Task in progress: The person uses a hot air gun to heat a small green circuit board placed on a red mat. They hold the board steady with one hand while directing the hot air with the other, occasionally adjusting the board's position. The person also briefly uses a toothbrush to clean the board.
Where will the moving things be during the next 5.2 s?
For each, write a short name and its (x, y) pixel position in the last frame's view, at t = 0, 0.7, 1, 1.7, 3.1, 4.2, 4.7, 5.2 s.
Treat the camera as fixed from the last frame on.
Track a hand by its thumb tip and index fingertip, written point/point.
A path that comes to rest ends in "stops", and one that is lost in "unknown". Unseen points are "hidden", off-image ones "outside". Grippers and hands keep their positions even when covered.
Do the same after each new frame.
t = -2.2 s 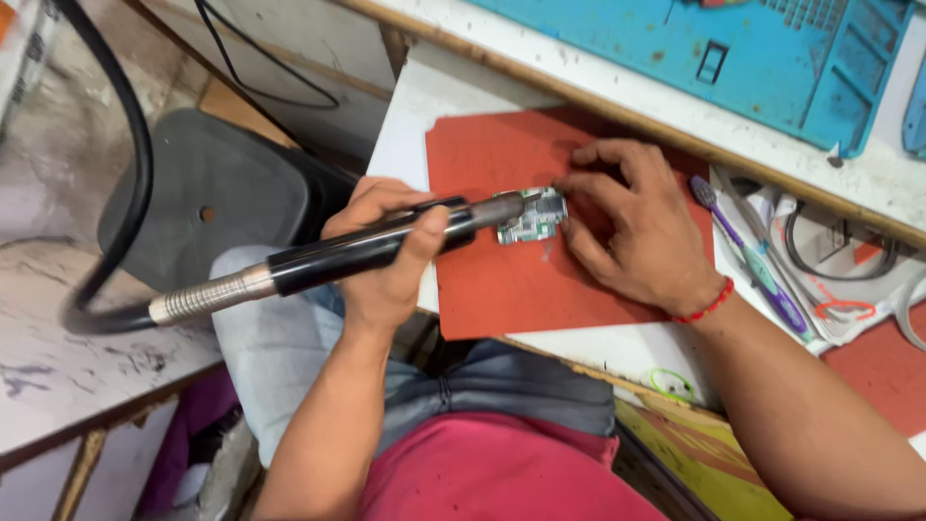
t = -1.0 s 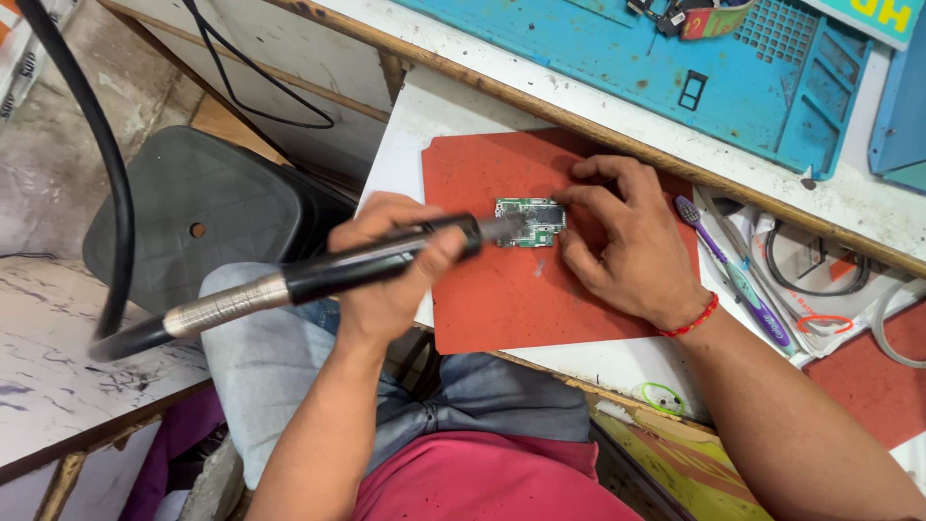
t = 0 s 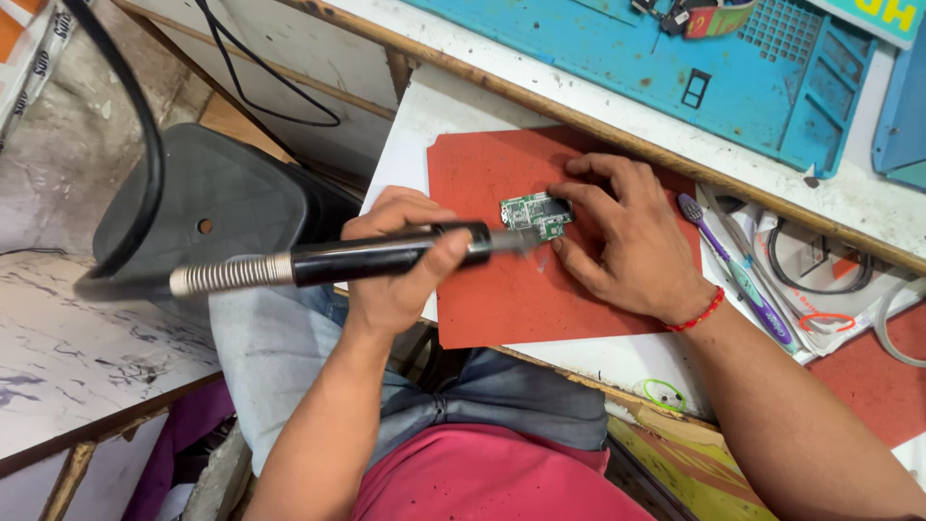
left hand: (464, 232)/(449, 216) (464, 225)/(444, 211) (446, 221)/(431, 206) (456, 229)/(442, 215) (472, 244)/(450, 216) (453, 220)/(436, 208) (460, 221)/(444, 205) (465, 233)/(445, 210)
right hand: (564, 246)/(557, 190) (567, 241)/(556, 184) (569, 237)/(555, 185) (566, 236)/(554, 193) (563, 232)/(558, 191) stops

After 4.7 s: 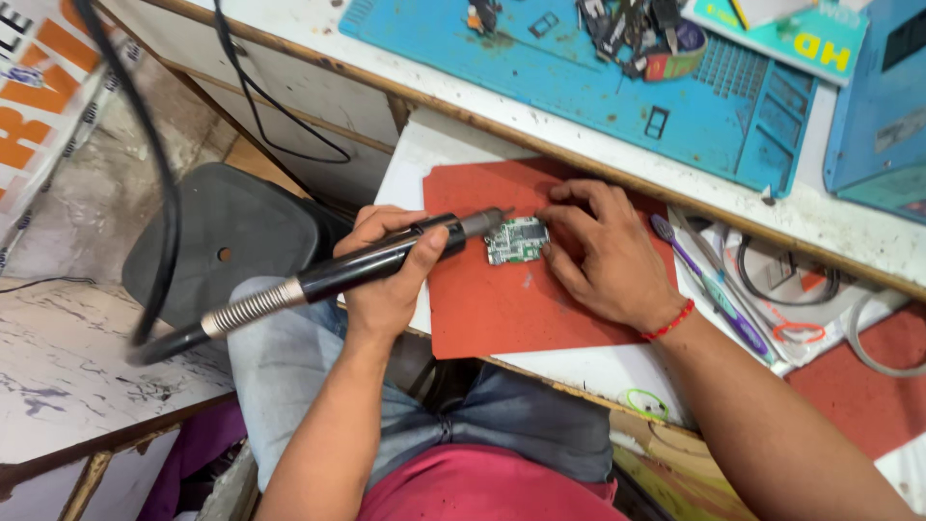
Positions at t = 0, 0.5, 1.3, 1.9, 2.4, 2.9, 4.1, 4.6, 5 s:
black hot air gun: (359, 268) (359, 275) (361, 281) (343, 284) (365, 281) (370, 290) (374, 293) (395, 267) (392, 262)
left hand: (451, 244)/(437, 231) (454, 254)/(437, 235) (431, 254)/(418, 245) (439, 260)/(425, 241) (456, 260)/(443, 244) (456, 261)/(444, 248) (464, 270)/(449, 250) (470, 247)/(455, 241) (470, 245)/(455, 232)
right hand: (549, 250)/(542, 215) (548, 250)/(543, 213) (555, 259)/(546, 217) (549, 262)/(542, 224) (558, 264)/(548, 228) (560, 262)/(550, 227) (561, 267)/(550, 231) (559, 251)/(549, 215) (558, 246)/(548, 211)

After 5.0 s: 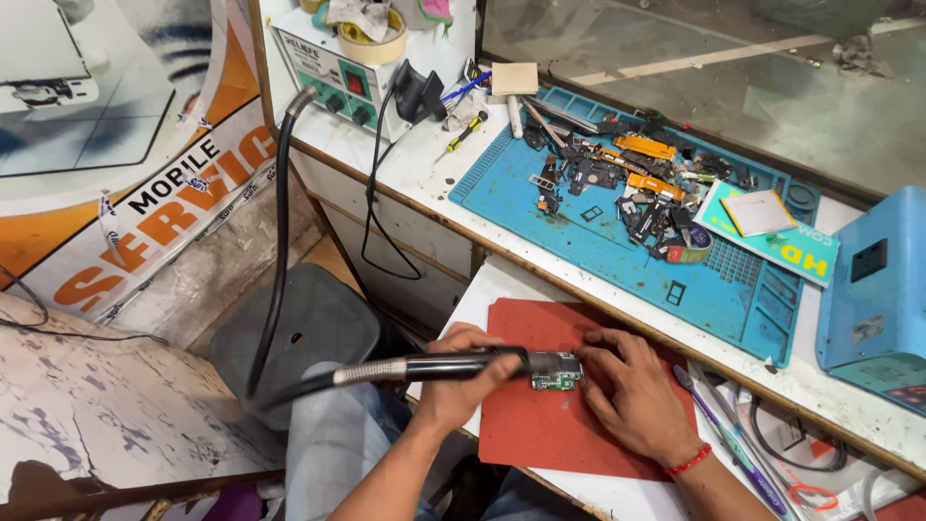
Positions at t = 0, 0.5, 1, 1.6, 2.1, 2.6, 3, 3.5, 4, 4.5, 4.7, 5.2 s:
black hot air gun: (449, 366) (435, 370) (433, 379) (425, 370) (432, 377) (434, 380) (425, 375) (420, 375) (423, 382) (411, 367) (419, 363) (413, 368)
left hand: (515, 365)/(503, 352) (514, 376)/(502, 354) (508, 377)/(497, 360) (506, 372)/(493, 356) (510, 373)/(498, 356) (515, 388)/(504, 367) (510, 384)/(500, 364) (499, 375)/(488, 356) (508, 374)/(494, 357) (499, 365)/(488, 355) stops
right hand: (586, 383)/(580, 352) (589, 390)/(583, 354) (582, 392)/(576, 359) (583, 391)/(577, 359) (581, 389)/(576, 357) (611, 504)/(628, 456) outside outside/(463, 512) (538, 507)/(516, 466) (582, 395)/(572, 364) stops

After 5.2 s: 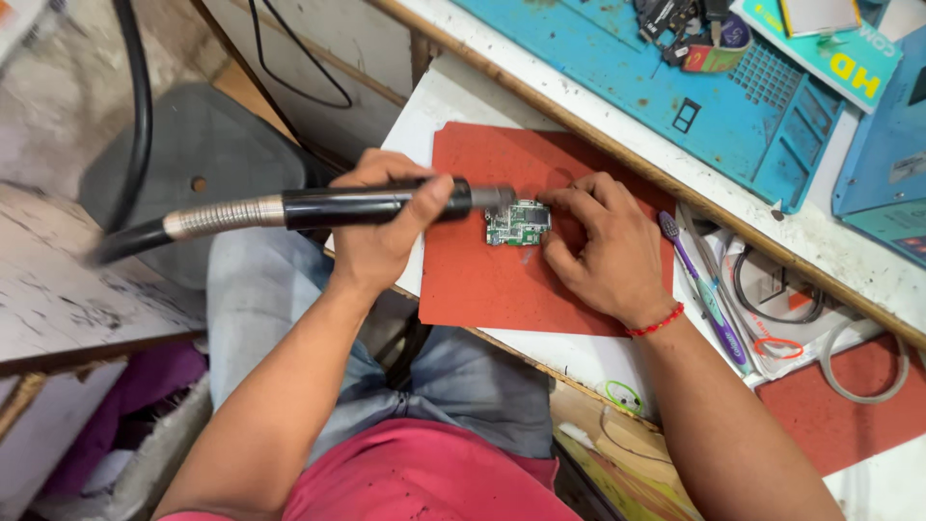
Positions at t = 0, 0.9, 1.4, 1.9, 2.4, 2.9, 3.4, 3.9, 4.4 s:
black hot air gun: (343, 205) (365, 193) (350, 192) (344, 201) (329, 206) (353, 221) (346, 218) (345, 215) (361, 222)
left hand: (453, 198)/(441, 193) (451, 192)/(447, 190) (430, 190)/(428, 199) (411, 181)/(416, 189) (424, 192)/(421, 186) (457, 212)/(440, 196) (456, 210)/(442, 202) (454, 209)/(442, 194) (453, 214)/(447, 203)
right hand: (549, 238)/(544, 202) (550, 239)/(549, 208) (554, 239)/(554, 210) (560, 241)/(559, 212) (560, 242)/(560, 207) (552, 252)/(549, 214) (554, 253)/(554, 214) (554, 247)/(555, 210) (461, 367)/(452, 355)

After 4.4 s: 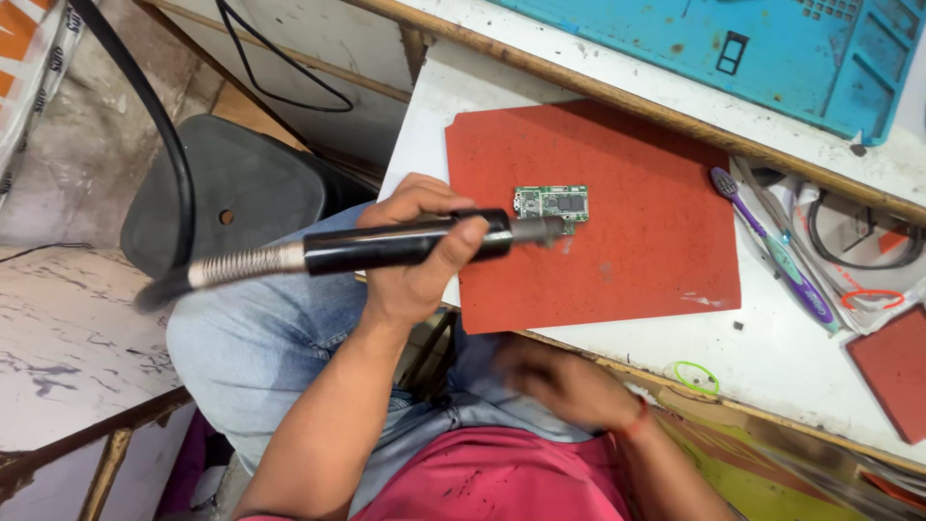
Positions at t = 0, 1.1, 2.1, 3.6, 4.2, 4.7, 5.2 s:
black hot air gun: (372, 247) (357, 229) (359, 194) (365, 218) (375, 227) stops
small green circuit board: (551, 207) (551, 207) (551, 207) (556, 193) (554, 199) (557, 185) (553, 198)
left hand: (470, 219)/(460, 206) (467, 199)/(459, 201) (461, 175)/(464, 179) (495, 219)/(472, 180) (494, 221)/(474, 177) (503, 240)/(481, 194) (502, 229)/(482, 186)
right hand: (507, 369)/(495, 356) (582, 279)/(569, 267) (622, 276)/(611, 240) (599, 213)/(596, 169) (597, 215)/(591, 171) (599, 212)/(600, 169) (593, 223)/(596, 180)

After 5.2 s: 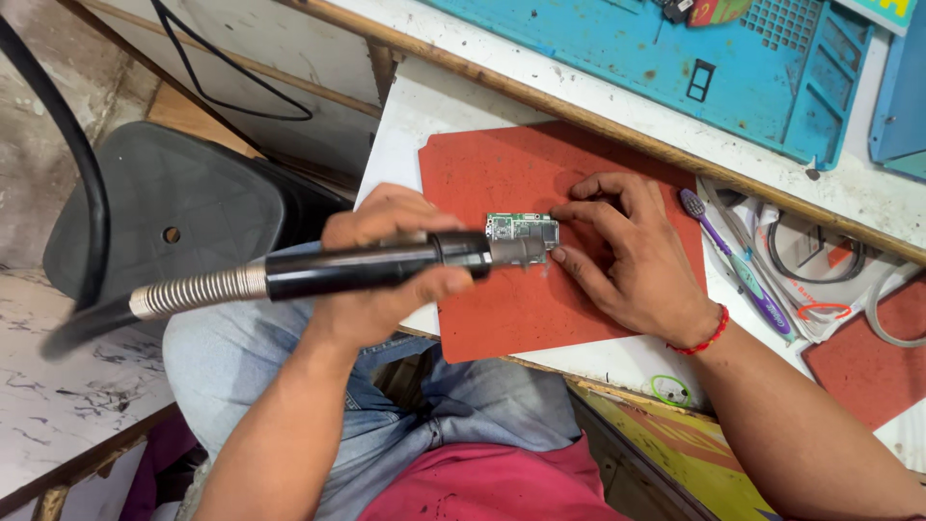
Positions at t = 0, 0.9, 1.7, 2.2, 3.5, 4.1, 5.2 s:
black hot air gun: (337, 271) (344, 266) (341, 278) (329, 273) (342, 292) (336, 285) (354, 291)
left hand: (474, 273)/(452, 227) (482, 277)/(458, 226) (468, 265)/(443, 219) (459, 251)/(431, 217) (464, 274)/(436, 236) (478, 282)/(452, 237) (481, 289)/(452, 236)
right hand: (561, 255)/(563, 214) (561, 261)/(559, 210) (560, 250)/(564, 209) (562, 246)/(565, 203) (555, 264)/(583, 228) (576, 238)/(568, 200) (572, 247)/(557, 206)

